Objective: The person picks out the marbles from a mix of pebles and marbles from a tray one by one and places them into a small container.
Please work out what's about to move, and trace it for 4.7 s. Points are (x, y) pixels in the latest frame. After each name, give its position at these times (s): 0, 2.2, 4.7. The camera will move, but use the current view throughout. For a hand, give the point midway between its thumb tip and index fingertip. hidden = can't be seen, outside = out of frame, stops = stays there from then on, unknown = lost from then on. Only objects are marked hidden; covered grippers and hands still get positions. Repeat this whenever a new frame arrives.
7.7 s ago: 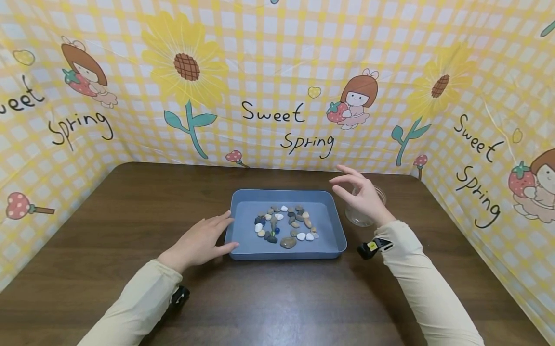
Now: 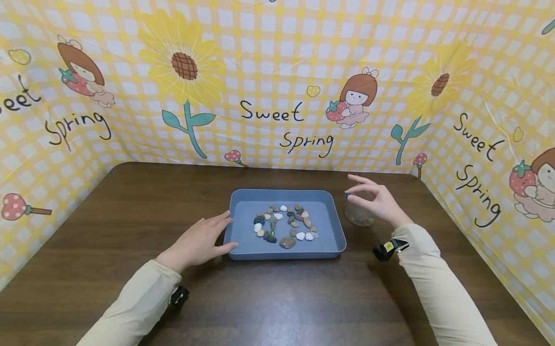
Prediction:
blue marble: (347, 196) (348, 210) (348, 210)
right hand: (338, 195) (364, 199) (271, 205)

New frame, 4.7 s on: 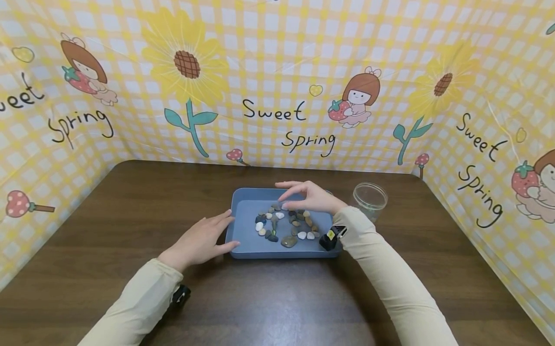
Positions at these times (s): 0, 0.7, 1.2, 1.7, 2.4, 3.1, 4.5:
yellow-green glass marble: (274, 232) (274, 232) (274, 232) (273, 231) (273, 225) (278, 216) (297, 209)
right hand: (273, 204) (265, 220) (264, 228) (264, 231) (266, 225) (271, 215) (290, 210)

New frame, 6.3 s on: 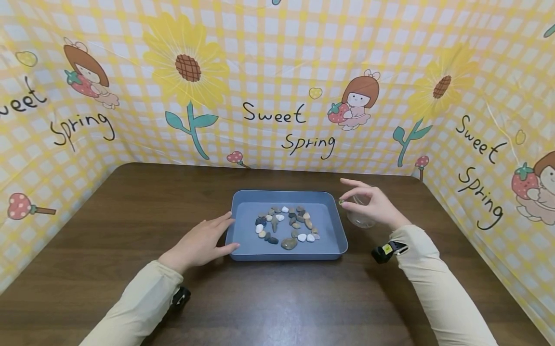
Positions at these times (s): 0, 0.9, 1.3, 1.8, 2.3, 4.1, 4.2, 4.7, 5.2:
yellow-green glass marble: (341, 202) (364, 197) (369, 197) (374, 201) hidden hidden hidden hidden hidden
right hand: (332, 203) (355, 196) (360, 197) (365, 201) (367, 203) (310, 189) (307, 190) (284, 200) (271, 206)

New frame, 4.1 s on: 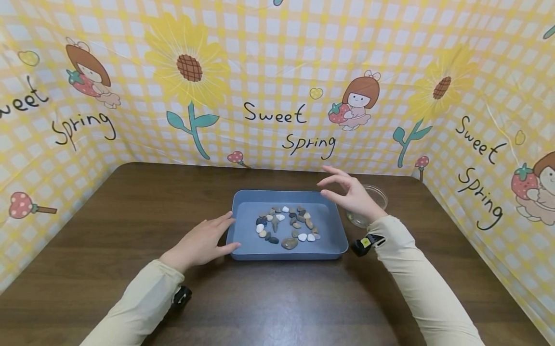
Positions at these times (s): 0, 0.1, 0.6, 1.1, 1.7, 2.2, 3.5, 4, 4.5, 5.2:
clear teal glass marble: (265, 223) (265, 223) (265, 223) (265, 223) (265, 223) (265, 223) (264, 220) (268, 217) (274, 211) (285, 209)
right hand: (311, 189) (308, 190) (285, 200) (272, 206) (262, 211) (256, 220) (255, 220) (260, 215) (266, 211) (278, 208)

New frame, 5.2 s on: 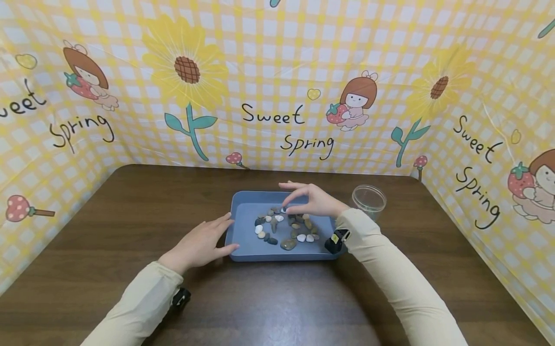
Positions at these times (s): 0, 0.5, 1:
clear teal glass marble: (284, 210) (293, 207) (302, 208)
right hand: (276, 209) (285, 207) (293, 208)

